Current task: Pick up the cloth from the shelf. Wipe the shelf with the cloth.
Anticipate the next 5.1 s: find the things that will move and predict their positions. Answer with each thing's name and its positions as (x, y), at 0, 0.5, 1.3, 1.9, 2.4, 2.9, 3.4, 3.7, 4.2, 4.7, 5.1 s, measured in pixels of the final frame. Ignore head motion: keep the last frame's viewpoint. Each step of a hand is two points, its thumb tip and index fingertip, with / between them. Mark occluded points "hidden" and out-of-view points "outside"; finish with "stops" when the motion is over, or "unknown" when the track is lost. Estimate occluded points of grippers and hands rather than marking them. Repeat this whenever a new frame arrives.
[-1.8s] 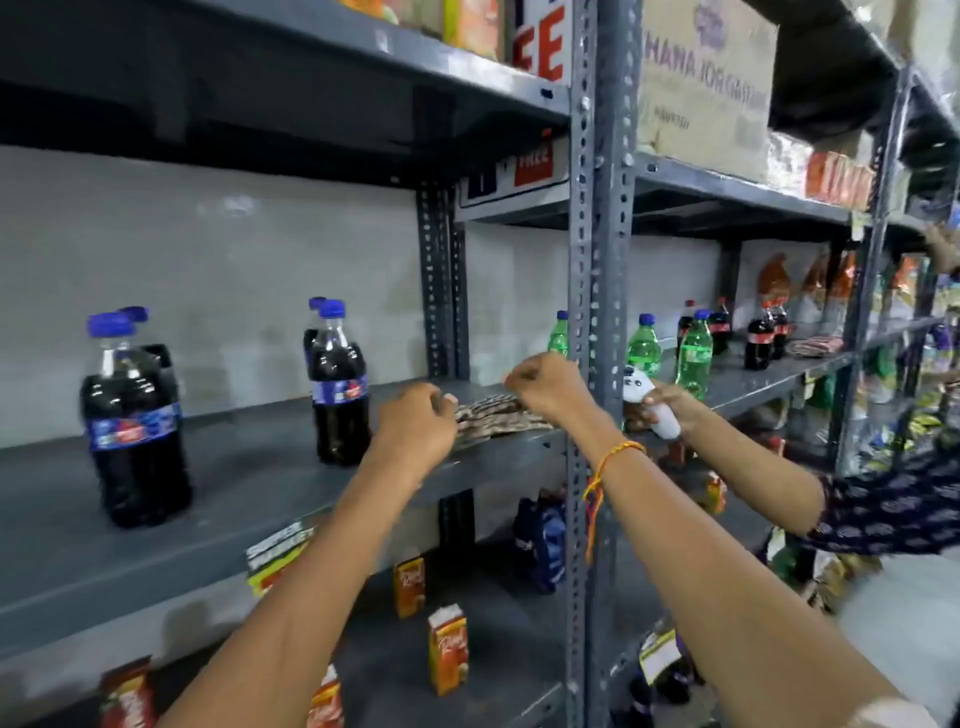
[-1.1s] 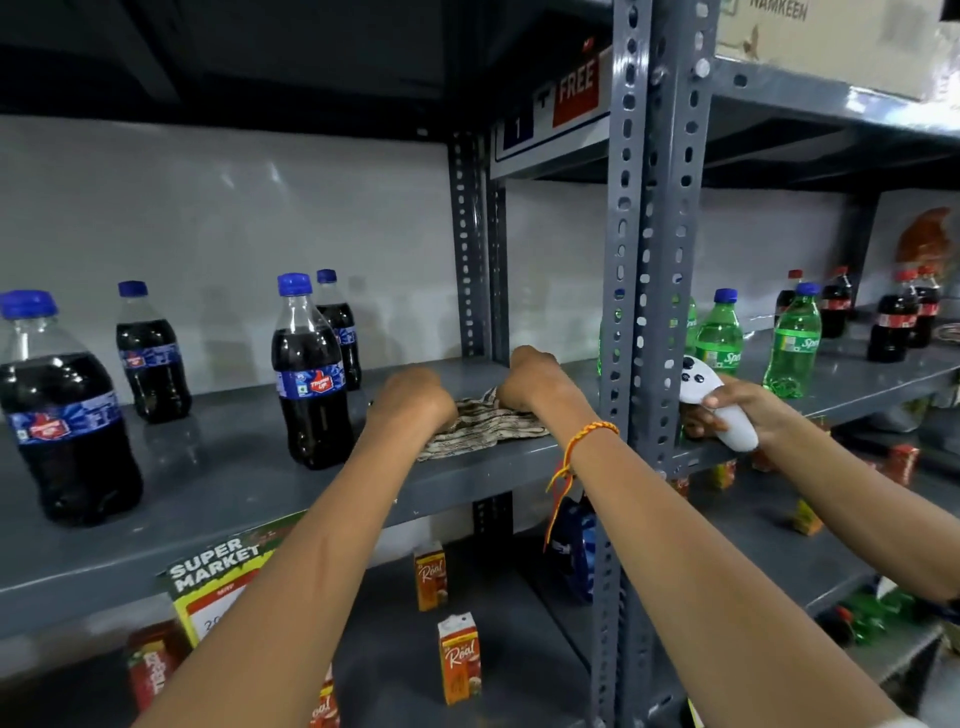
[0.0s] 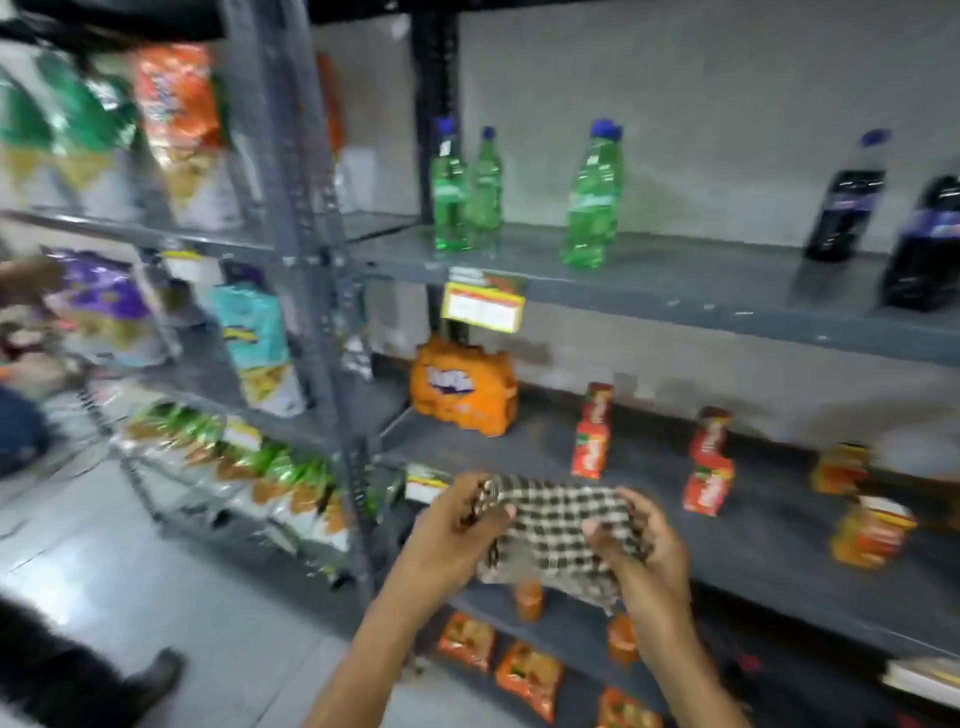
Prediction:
checkered cloth: (558, 537) (441, 492) (446, 429) (517, 478) (498, 461) (594, 514) (590, 504) (689, 538) (645, 524) (781, 571) (794, 577)
left hand: (513, 504)/(516, 499) (429, 459)/(432, 458) (421, 465)/(411, 462) (423, 449)/(413, 459) (451, 463)/(444, 467) (500, 475)/(497, 471) (524, 481)/(510, 491) (566, 496)/(547, 498) (584, 494)/(569, 491) (644, 514)/(628, 509) (695, 532)/(669, 542)
right hand: (580, 529)/(600, 500) (426, 523)/(459, 470) (448, 440)/(429, 414) (507, 482)/(490, 464) (493, 467)/(476, 442) (590, 505)/(574, 492) (587, 510)/(564, 488) (683, 538)/(656, 518) (643, 519)/(624, 499) (781, 566)/(745, 543) (792, 584)/(759, 549)

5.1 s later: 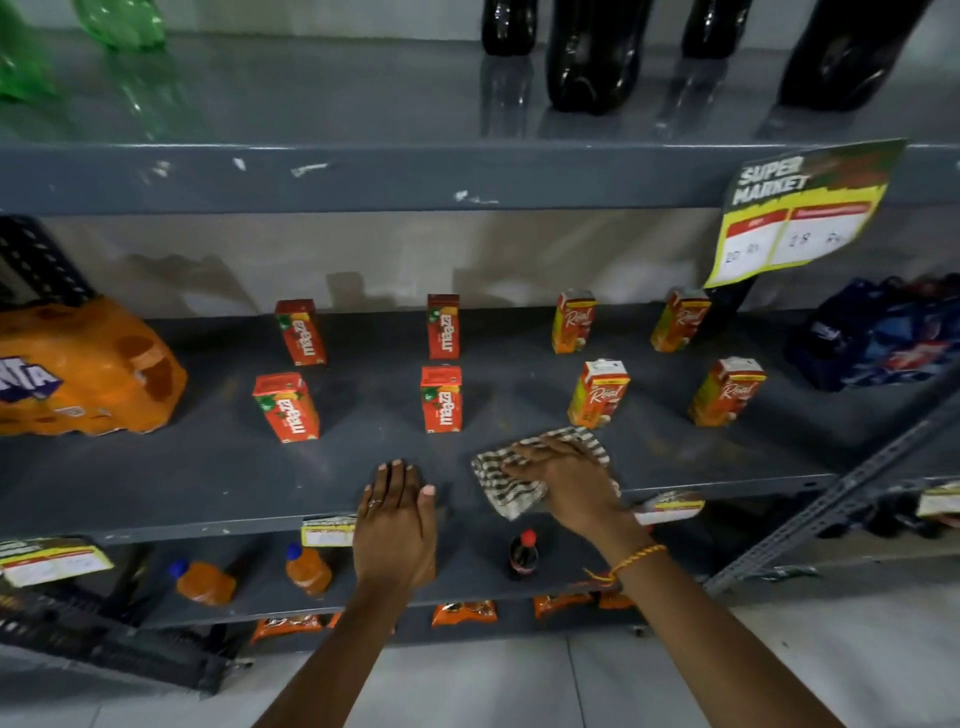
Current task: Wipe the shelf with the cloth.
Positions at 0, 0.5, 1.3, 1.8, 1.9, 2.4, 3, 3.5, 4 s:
checkered cloth: (537, 468) (540, 460) (633, 468) (723, 455) (677, 451) (775, 484) (803, 414) (710, 321) (744, 362)
left hand: (423, 481)/(409, 488) (479, 485)/(458, 495) (600, 507)/(541, 477) (602, 475)/(548, 466) (602, 475)/(546, 464) (644, 481)/(598, 472) (707, 467)/(676, 458) (708, 450)/(678, 459) (707, 467)/(678, 455)
right hand: (533, 484)/(499, 458) (542, 474)/(499, 446) (637, 480)/(592, 462) (723, 464)/(688, 433) (684, 467)/(644, 440) (790, 480)/(739, 455) (845, 429)/(817, 415) (729, 329)/(717, 314) (743, 365)/(733, 357)

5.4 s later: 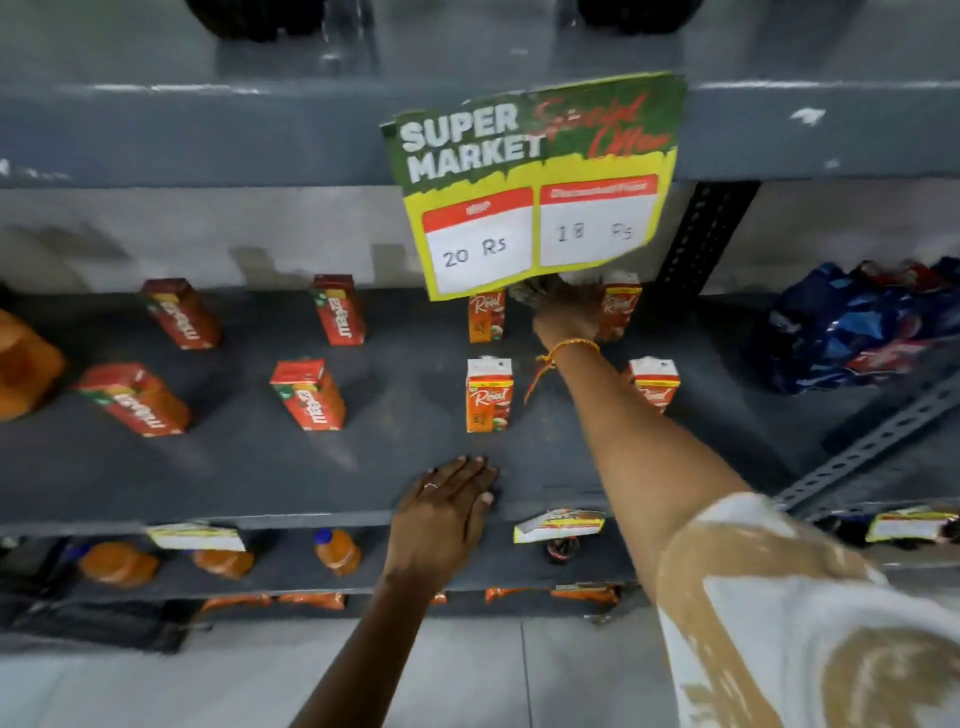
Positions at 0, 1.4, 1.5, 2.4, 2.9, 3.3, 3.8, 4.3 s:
checkered cloth: (543, 291) (581, 501) (498, 486) (415, 327) (396, 442) (357, 543) (185, 323) (273, 336)
left hand: (480, 493)/(488, 473) (455, 501)/(458, 474) (425, 502)/(430, 482) (311, 493)/(330, 476) (305, 494)/(322, 474) (272, 507)/(294, 481) (129, 496)/(161, 472) (140, 493)/(164, 478)
right hand: (547, 309)/(555, 289) (622, 501)/(586, 478) (543, 495)/(495, 458) (403, 340)/(408, 328) (379, 459)/(394, 432) (359, 544)/(352, 522) (204, 359)/(195, 329) (259, 350)/(271, 338)

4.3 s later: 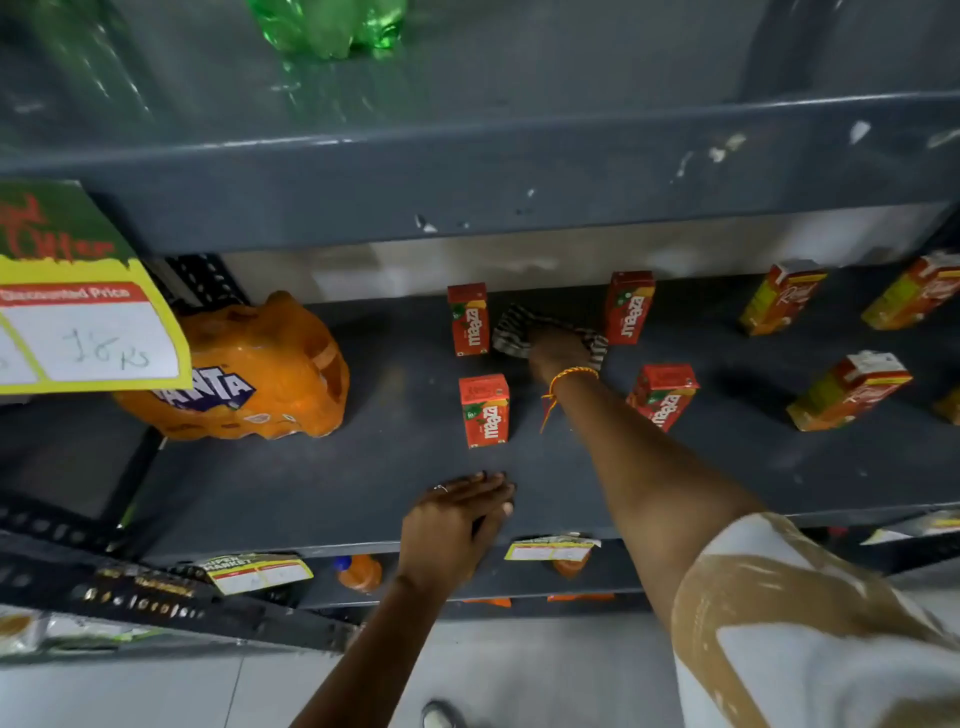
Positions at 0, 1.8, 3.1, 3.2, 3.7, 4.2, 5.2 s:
checkered cloth: (543, 338) hidden (352, 487) (352, 481) (293, 493) (370, 538) (336, 526)
left hand: (505, 505)/(508, 488) (331, 513)/(348, 492) (219, 540)/(229, 505) (198, 544)/(211, 512) (197, 551)/(205, 521) (232, 537)/(236, 522) (288, 523)/(281, 503)
right hand: (537, 353)/(533, 340) (369, 350)/(381, 341) (375, 520)/(344, 470) (348, 515)/(335, 459) (302, 512)/(260, 489) (391, 567)/(349, 526) (360, 483)/(395, 475)

